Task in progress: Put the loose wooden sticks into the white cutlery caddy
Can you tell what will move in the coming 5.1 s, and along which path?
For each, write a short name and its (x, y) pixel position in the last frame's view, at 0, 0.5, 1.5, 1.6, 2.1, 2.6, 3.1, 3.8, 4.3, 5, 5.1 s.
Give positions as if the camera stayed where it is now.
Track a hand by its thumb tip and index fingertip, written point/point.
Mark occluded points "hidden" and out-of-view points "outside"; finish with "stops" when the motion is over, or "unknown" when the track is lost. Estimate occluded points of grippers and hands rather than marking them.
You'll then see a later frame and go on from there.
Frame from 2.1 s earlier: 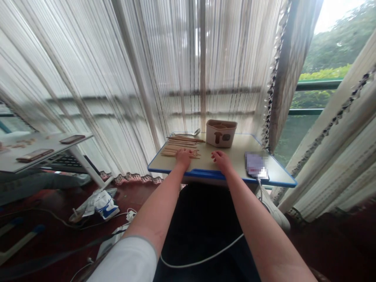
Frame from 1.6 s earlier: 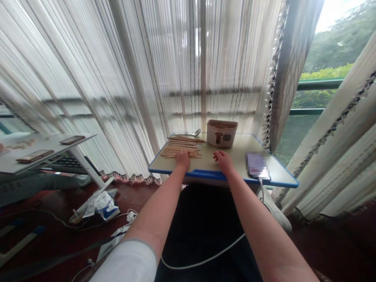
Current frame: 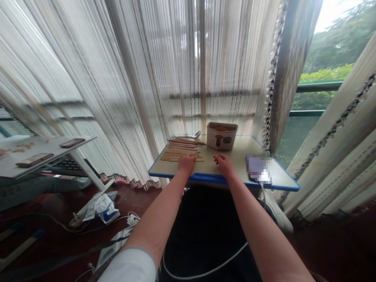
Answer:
thin wooden stick: hidden hidden (198, 127) (200, 126) (215, 116) (216, 116) (211, 128) stops
left hand: (195, 159)/(195, 160) (194, 161)/(195, 162) (199, 127)/(200, 127) (201, 120)/(201, 120) (208, 124)/(205, 120) (212, 134)/(209, 131) (210, 134)/(208, 129) (204, 132)/(205, 127) (204, 132)/(206, 129) (201, 135)/(204, 131) (198, 142)/(202, 138)
right hand: (216, 155)/(213, 158) (215, 156)/(213, 159) (203, 140)/(203, 136) (202, 131)/(202, 129) (213, 115)/(213, 117) (214, 118)/(213, 122) (209, 121)/(209, 125) (207, 124)/(206, 123) (208, 122)/(207, 121) (220, 115)/(220, 113) (223, 109)/(222, 107)

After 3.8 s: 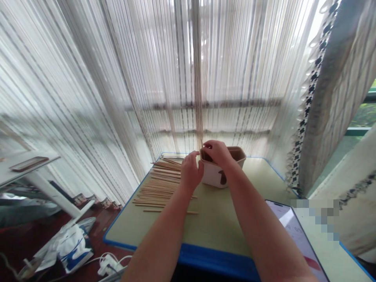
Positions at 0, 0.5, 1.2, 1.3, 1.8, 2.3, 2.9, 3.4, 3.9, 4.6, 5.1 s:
thin wooden stick: (162, 211) (162, 211) (162, 211) (162, 211) (162, 211) (188, 218) (203, 206) (210, 207) (215, 208) (249, 154) (209, 137)
left hand: (200, 162)/(200, 154) (200, 162)/(203, 157) (195, 168)/(199, 163) (190, 180)/(195, 174) (176, 214)/(179, 208) (181, 219)/(180, 214) (179, 212)/(179, 209) (189, 219)/(186, 213) (190, 218)/(186, 215) (190, 217)/(188, 210) (194, 203)/(193, 199)
right hand: (204, 148)/(203, 146) (206, 145)/(204, 143) (224, 138)/(223, 135) (230, 133)/(228, 129) (197, 199)/(196, 192) (198, 215)/(198, 213) (215, 201)/(212, 199) (216, 204)/(213, 203) (218, 209)/(215, 200) (248, 152)/(237, 151) (208, 128)/(207, 132)

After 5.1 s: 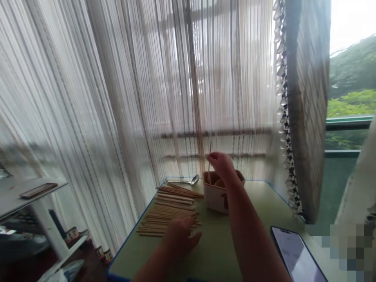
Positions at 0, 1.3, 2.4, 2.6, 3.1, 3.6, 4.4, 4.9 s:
thin wooden stick: (210, 163) (209, 179) (216, 184) (215, 187) stops
thin wooden stick: hidden hidden hidden hidden hidden (172, 238) (188, 225) (187, 229)
left hand: (198, 233)/(197, 228) (210, 199)/(207, 187) (211, 203)/(208, 190) (210, 204)/(208, 191) (183, 213)/(183, 206) (164, 223)/(167, 219) (165, 222)/(165, 223) (171, 224)/(170, 227)
right hand: (208, 155)/(207, 158) (209, 172)/(208, 172) (212, 178)/(214, 176) (212, 177)/(214, 177) (197, 179)/(196, 177) (186, 243)/(186, 236) (203, 213)/(202, 221) (191, 225)/(193, 216)

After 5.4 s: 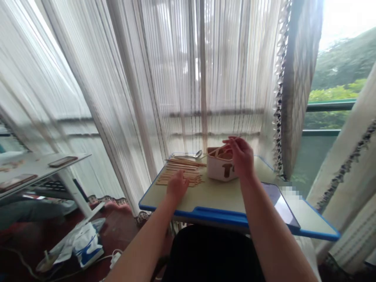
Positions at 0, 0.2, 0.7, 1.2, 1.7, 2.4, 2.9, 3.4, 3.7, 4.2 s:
thin wooden stick: (221, 147) (240, 131) (216, 146) (217, 151) (216, 152) hidden hidden hidden hidden hidden
thin wooden stick: hidden hidden hidden hidden hidden hidden hidden (183, 184) (183, 178) (184, 166)
left hand: (187, 178)/(184, 173) (200, 177)/(198, 168) (212, 172)/(206, 158) (211, 170)/(205, 159) (211, 170)/(207, 162) (182, 182)/(181, 173) (177, 185)/(178, 185) (178, 183)/(178, 184) (176, 179)/(177, 180) (174, 178)/(174, 181)
right hand: (231, 140)/(228, 140) (249, 120)/(246, 123) (214, 138)/(214, 140) (212, 147)/(212, 148) (215, 149)/(211, 145) (207, 155)/(202, 152) (194, 186)/(198, 183) (190, 184)/(195, 184) (188, 179)/(189, 178) (186, 161)/(189, 165)

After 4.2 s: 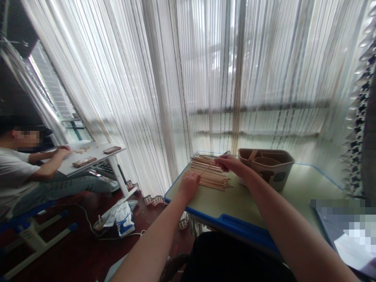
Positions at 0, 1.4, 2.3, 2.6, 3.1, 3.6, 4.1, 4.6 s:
thin wooden stick: (210, 165) (256, 140) (251, 154) (252, 155) hidden hidden hidden hidden
thin wooden stick: hidden hidden hidden hidden hidden (211, 189) (217, 183) (224, 183)
left hand: (199, 177)/(199, 179) (233, 164)/(233, 166) (230, 165)/(232, 167) (230, 166)/(231, 167) (204, 179)/(206, 180) (207, 178)/(204, 181) stops
right hand: (213, 160)/(216, 165) (262, 127)/(263, 129) (247, 149)/(253, 154) (250, 146)/(251, 149) (229, 169)/(227, 170) (223, 193)/(222, 193) (228, 184)/(225, 184) (237, 177)/(236, 174)

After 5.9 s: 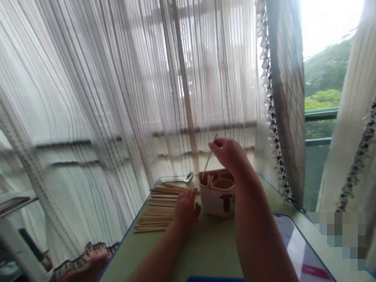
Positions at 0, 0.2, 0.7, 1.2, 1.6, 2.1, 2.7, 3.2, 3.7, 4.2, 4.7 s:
thin wooden stick: (210, 156) (206, 171) (208, 181) (211, 182) (211, 182) hidden hidden hidden hidden hidden hidden
thin wooden stick: hidden hidden hidden hidden hidden hidden (189, 228) (214, 212) (223, 213) (217, 213) (218, 153)
left hand: (196, 203)/(199, 191) (191, 203)/(194, 189) (191, 201)/(193, 191) (192, 201)/(195, 195) (191, 200)/(193, 194) (179, 209)/(178, 202) (180, 226)/(180, 224) (182, 226)/(181, 225) (185, 227)/(183, 225) (184, 226)/(184, 224) (189, 220)/(187, 211)
right hand: (212, 143)/(214, 151) (204, 164)/(206, 169) (203, 176)/(206, 178) (209, 180)/(212, 179) (204, 179)/(209, 178) (202, 201)/(197, 198) (200, 229)/(198, 224) (221, 210)/(218, 208) (233, 211)/(229, 210) (214, 216)/(212, 216) (224, 143)/(221, 146)

